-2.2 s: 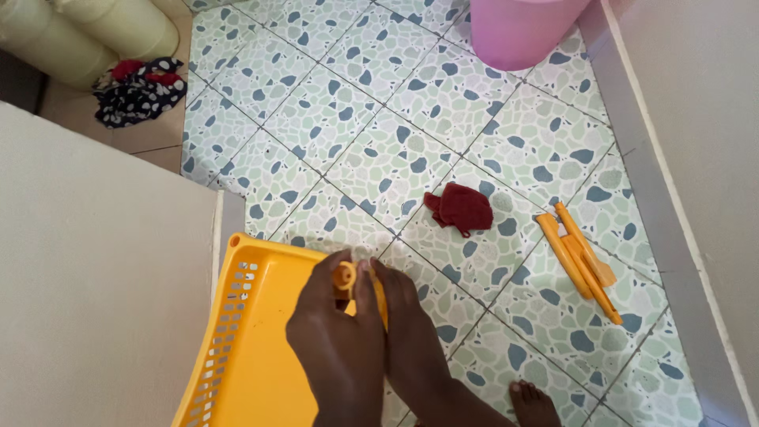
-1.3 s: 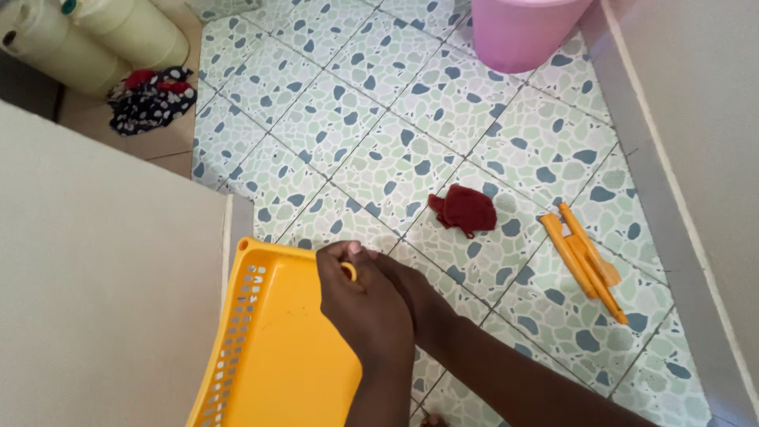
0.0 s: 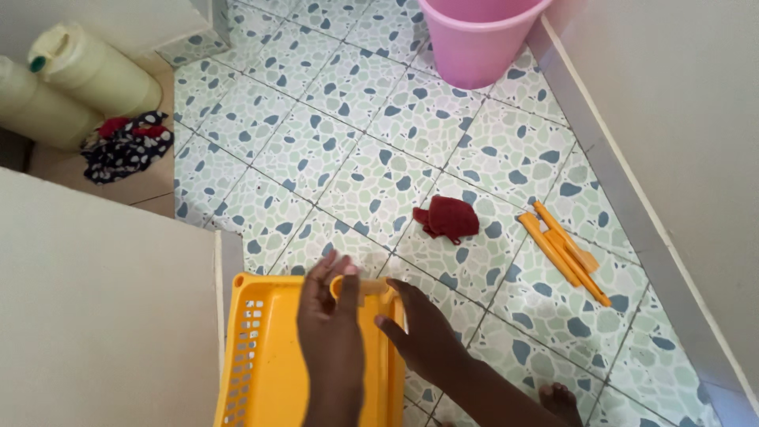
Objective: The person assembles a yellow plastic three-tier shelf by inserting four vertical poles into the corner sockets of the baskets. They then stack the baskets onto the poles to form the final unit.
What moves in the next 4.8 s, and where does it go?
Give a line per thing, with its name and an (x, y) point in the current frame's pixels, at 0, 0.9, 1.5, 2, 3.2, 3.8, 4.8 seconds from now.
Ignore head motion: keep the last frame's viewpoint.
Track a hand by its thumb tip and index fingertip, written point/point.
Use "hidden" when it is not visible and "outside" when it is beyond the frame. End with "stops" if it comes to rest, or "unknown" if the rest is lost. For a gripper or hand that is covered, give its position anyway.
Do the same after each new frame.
yellow plastic pole: (362, 288) (423, 293) stops
yellow plastic pole: (550, 249) (550, 249) (550, 249) (550, 249) (484, 189) (369, 141) (178, 287)
left hand: (347, 269)/(336, 251) (521, 232)/(507, 212) (563, 233)/(547, 216) (554, 235)/(539, 222) (507, 185)/(499, 194) (405, 101)/(382, 74) (146, 289)/(152, 282)
right hand: (381, 321)/(392, 281) (523, 259)/(521, 250) (565, 246)/(562, 247) (569, 259)/(566, 257) (503, 245)/(502, 218) (375, 168)/(364, 150) (272, 257)/(255, 244)

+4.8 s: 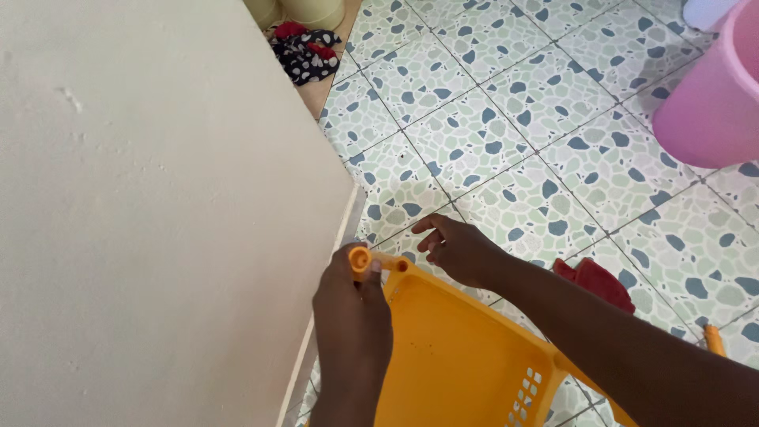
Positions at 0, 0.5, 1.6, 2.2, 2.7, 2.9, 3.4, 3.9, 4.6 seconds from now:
yellow plastic pole: (377, 261) (381, 259) hidden (383, 262) (384, 262) (384, 262) (388, 266) (390, 271) (400, 263)
left hand: (370, 259)/(365, 249) (391, 259)/(377, 246) (382, 263)/(397, 271) (398, 263)/(388, 264) (401, 257)/(366, 233) (403, 259)/(381, 255) (405, 270)/(393, 267) (408, 271)/(393, 272) (379, 296)/(376, 290)
right hand: (433, 257)/(419, 235) (438, 246)/(423, 232) (358, 241)/(370, 241) (396, 278)/(389, 246) (391, 280)/(386, 250) (388, 272)/(384, 254) (392, 278)/(383, 262) (398, 283)/(386, 270) (606, 307)/(592, 298)

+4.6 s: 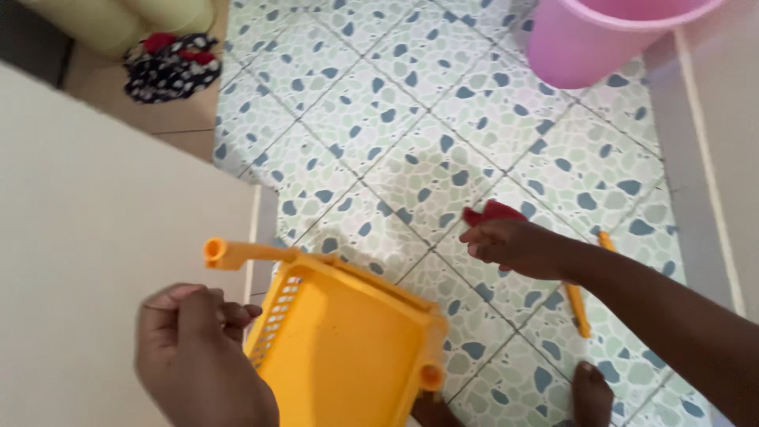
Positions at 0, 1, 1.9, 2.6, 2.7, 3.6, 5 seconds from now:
yellow plastic pole: (575, 305) (568, 273) (572, 301) outside outside outside outside
left hand: (215, 294)/(210, 290) (565, 281)/(550, 265) (517, 325)/(505, 316) outside outside outside outside
right hand: (469, 250)/(466, 244) (590, 315)/(587, 309) (573, 359)/(573, 338) outside outside outside outside

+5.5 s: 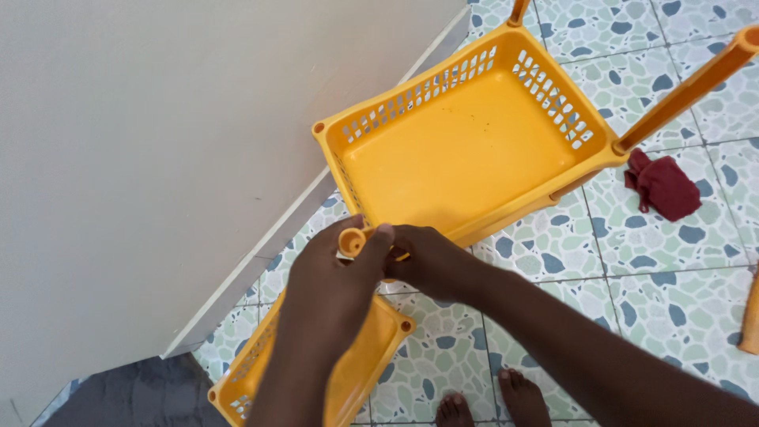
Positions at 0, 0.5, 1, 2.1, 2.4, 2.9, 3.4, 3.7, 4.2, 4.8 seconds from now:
yellow plastic pole: (362, 244) (361, 243) (359, 251) (365, 250) (363, 247) (359, 247) (361, 250) (354, 243) (356, 240) (338, 277)
left hand: (382, 233)/(358, 221) (376, 249)/(356, 238) (375, 246)/(347, 265) (383, 247)/(348, 257) (382, 248)/(352, 240) (383, 250)/(355, 255) (383, 255)/(355, 259) (378, 248)/(350, 252) (373, 243)/(349, 238) (482, 324)/(473, 321)
right hand: (372, 266)/(365, 247) (412, 237)/(398, 224) (393, 252)/(379, 244) (368, 273)/(367, 261) (369, 270)/(366, 253) (365, 262)/(354, 257) (363, 270)/(368, 264) (364, 260)/(365, 265) (375, 269)/(385, 240) (537, 324)/(537, 312)

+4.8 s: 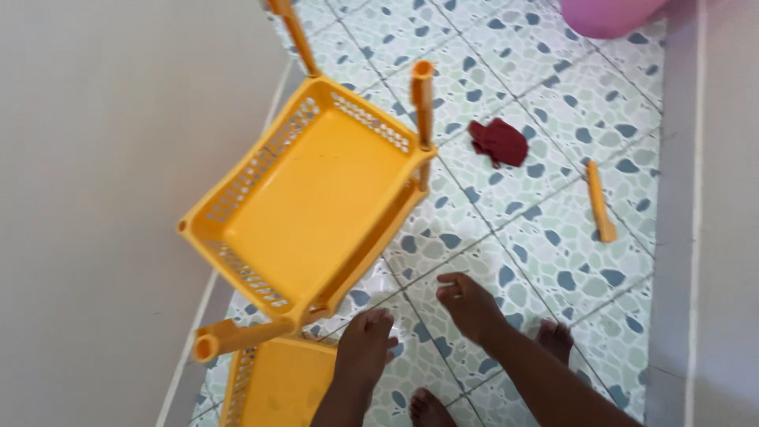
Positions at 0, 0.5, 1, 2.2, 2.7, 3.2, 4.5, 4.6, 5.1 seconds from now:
yellow plastic pole: (599, 202) (599, 202) (599, 202) (533, 157) (489, 216) (365, 192) (184, 193) (181, 193) (110, 161)
left hand: (390, 316)/(389, 316) (496, 229)/(481, 225) (569, 214)/(546, 199) (529, 153)/(512, 164) (515, 208)/(509, 218) (363, 168)/(344, 173) (176, 270)/(190, 270) (184, 258)/(203, 264) (161, 182)/(141, 174)
right hand: (442, 295)/(443, 284) (540, 250)/(534, 245) (592, 234)/(590, 233) (539, 188)/(544, 187) (478, 288)/(478, 272) (382, 242)/(389, 224) (173, 146)/(183, 133) (154, 143)/(158, 128) (73, 153)/(62, 142)

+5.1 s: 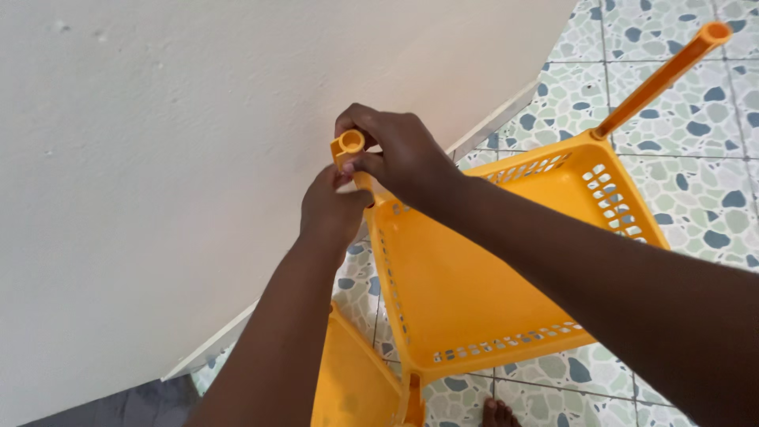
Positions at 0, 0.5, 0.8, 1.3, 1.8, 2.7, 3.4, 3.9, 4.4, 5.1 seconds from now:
yellow plastic pole: (358, 170) (340, 174) (335, 172) (332, 175) (345, 170) (353, 179) (338, 169) (342, 167) (348, 177) (348, 177)
left hand: (371, 195)/(354, 170) (356, 182)/(345, 174) (356, 181)/(344, 176) (353, 180)/(346, 162) (375, 189)/(335, 170) (353, 177)/(347, 161) (338, 163)/(329, 162) (341, 164)/(335, 161) (362, 185)/(346, 155) (374, 268)/(371, 253)
right hand: (344, 159)/(343, 143) (329, 172)/(326, 157) (325, 178)/(325, 157) (320, 183)/(325, 163) (321, 163)/(362, 151) (345, 172)/(356, 156) (320, 167)/(342, 154) (321, 165)/(345, 158) (392, 206)/(438, 168) outside

